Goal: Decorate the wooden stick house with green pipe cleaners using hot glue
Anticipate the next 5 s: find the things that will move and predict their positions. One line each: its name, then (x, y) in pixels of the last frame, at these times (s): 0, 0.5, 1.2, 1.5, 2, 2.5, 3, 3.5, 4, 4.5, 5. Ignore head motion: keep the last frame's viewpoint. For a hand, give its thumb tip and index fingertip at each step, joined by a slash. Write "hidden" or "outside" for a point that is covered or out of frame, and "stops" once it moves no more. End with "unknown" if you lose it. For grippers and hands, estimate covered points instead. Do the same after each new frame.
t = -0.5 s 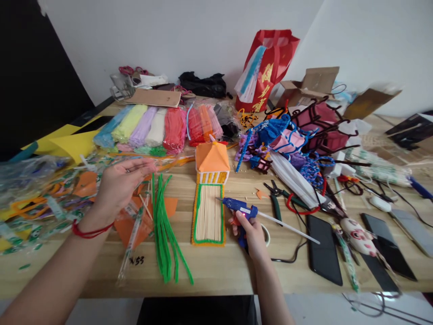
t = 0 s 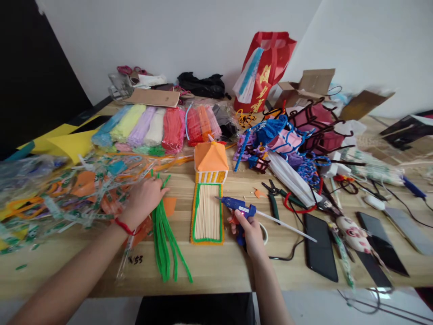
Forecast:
blue hot glue gun: (240, 209) (241, 209) (242, 209) (241, 210) (236, 213) (223, 217) (221, 217) (220, 217) (220, 216) (221, 218) (221, 221)
green pipe cleaner: hidden (170, 219) (180, 243) (177, 238) (161, 239) (164, 243) (160, 237) stops
left hand: (168, 188)/(160, 190) (174, 181)/(171, 183) (190, 203)/(185, 199) (182, 197)/(184, 192) (188, 209)/(193, 201) (200, 211)/(194, 205) (188, 202)/(200, 202) (188, 205)/(199, 205) (187, 204)/(196, 203) stops
right hand: (236, 211)/(230, 219) (237, 211)/(231, 219) (238, 213)/(232, 219) (238, 212)/(232, 220) (230, 218)/(229, 224) (216, 221)/(216, 217) (214, 221)/(214, 216) (214, 220)/(215, 215) (214, 220)/(214, 213) (214, 222)/(215, 214) (215, 224)/(216, 217)

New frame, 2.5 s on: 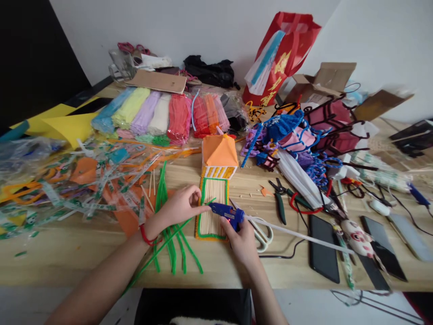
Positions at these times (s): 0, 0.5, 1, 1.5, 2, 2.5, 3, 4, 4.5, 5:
blue hot glue gun: (230, 214) (228, 214) (227, 213) (227, 213) (228, 215) (228, 219) (228, 225) (231, 236) (240, 231) (250, 230)
left hand: (206, 207)/(200, 200) (194, 197)/(206, 198) stops
right hand: (223, 218)/(223, 213) (221, 218)/(220, 212) (221, 217)/(221, 211) (221, 217)/(220, 209) (221, 219)/(221, 211) (222, 222)/(222, 214) (223, 230)/(222, 226) (227, 243)/(224, 236) (236, 239)/(234, 235) (246, 238)/(250, 240)

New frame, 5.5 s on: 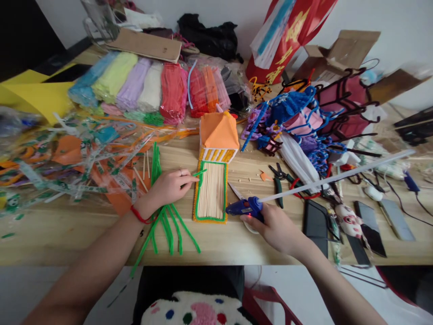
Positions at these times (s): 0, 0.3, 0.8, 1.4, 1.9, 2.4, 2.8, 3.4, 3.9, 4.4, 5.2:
blue hot glue gun: (248, 209) (248, 205) (248, 197) (246, 198) (243, 185) (242, 172) (241, 166) (268, 166) (264, 169) stops
green pipe cleaner: (158, 218) (158, 217) (157, 218) (157, 218) (157, 218) (156, 219) (156, 218) (155, 219) (193, 214) (205, 230) (216, 233)
left hand: (191, 183)/(199, 182) (191, 182)/(199, 181) (191, 182)/(199, 182) (191, 182)/(199, 182) (191, 182)/(198, 182) (190, 182)/(199, 181) (190, 182)/(198, 181) (192, 180)/(199, 178) (192, 175)/(192, 156) (200, 183)/(201, 162) (204, 179)/(204, 180)
right hand: (245, 216)/(252, 221) (244, 212)/(253, 218) (245, 204)/(253, 209) (242, 205)/(248, 209) (240, 192)/(246, 195) (237, 178)/(242, 180) (238, 172)/(243, 175) (262, 169)/(258, 175) (261, 174)/(267, 184) (190, 210)/(189, 200) (212, 226)/(209, 212)

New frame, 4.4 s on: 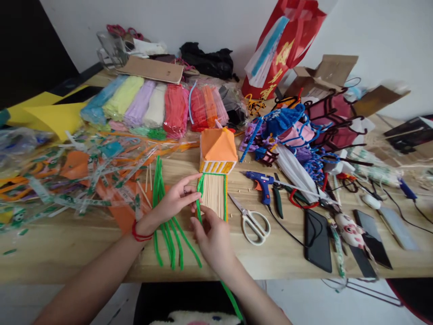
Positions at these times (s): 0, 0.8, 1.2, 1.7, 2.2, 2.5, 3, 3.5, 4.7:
green pipe cleaner: (207, 242) (217, 246) (215, 247) (214, 248) (210, 248) (209, 247) (209, 247) (209, 246) (206, 245)
left hand: (201, 195)/(202, 175) (205, 190)/(205, 191) (205, 195)/(205, 191) (203, 196)/(204, 192) (205, 194)/(206, 199) (203, 193)/(204, 201) (196, 193)/(202, 201) (202, 204)/(202, 202) (199, 204)/(201, 201)
right hand: (191, 222)/(191, 212) (213, 238)/(210, 224) (211, 241)/(207, 225) (210, 244)/(205, 226) (207, 245)/(201, 224) (207, 244)/(201, 224) (207, 243)/(200, 224) (207, 243)/(200, 226) (205, 243)/(198, 229)

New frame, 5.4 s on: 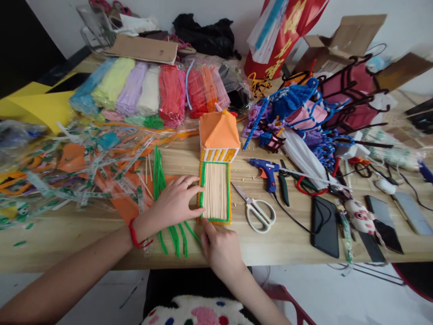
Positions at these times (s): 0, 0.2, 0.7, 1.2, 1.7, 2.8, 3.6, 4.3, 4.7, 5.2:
green pipe cleaner: (210, 232) (211, 231) (215, 219) (216, 218) (216, 219) (218, 218) stops
left hand: (202, 208)/(206, 191) (202, 212)/(206, 190) (203, 213)/(206, 191) (203, 213)/(206, 191) (203, 214)/(206, 190) (203, 214)/(206, 190) (203, 214)/(206, 190) (202, 216)/(202, 188) (220, 228)/(226, 222) (225, 223)/(229, 223)
right hand: (206, 233)/(201, 220) (207, 232)/(201, 219) (219, 222)/(216, 223) (221, 216)/(215, 218) (227, 219)/(216, 220) (238, 217)/(224, 220) (238, 216)/(229, 223) (235, 216)/(231, 225) (234, 216)/(227, 223) (236, 215)/(229, 219)

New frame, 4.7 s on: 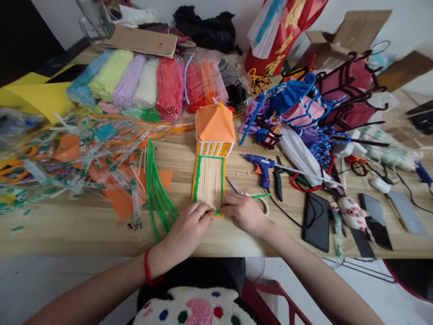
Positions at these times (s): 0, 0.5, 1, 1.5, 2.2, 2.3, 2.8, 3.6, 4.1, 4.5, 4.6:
blue hot glue gun: (262, 165) (262, 165) (262, 165) (262, 165) (270, 165) (273, 166) (238, 185) (235, 184) (236, 173) (236, 164) (236, 162)
right hand: (226, 209)/(220, 215) (228, 207)/(221, 212) (240, 191)/(234, 192) (246, 199)/(249, 213) (264, 169)/(276, 171) (267, 175)/(277, 171) (244, 195)/(244, 181) (242, 192)/(242, 178) (243, 182)/(241, 168) (243, 173)/(241, 160) (243, 171)/(242, 157)

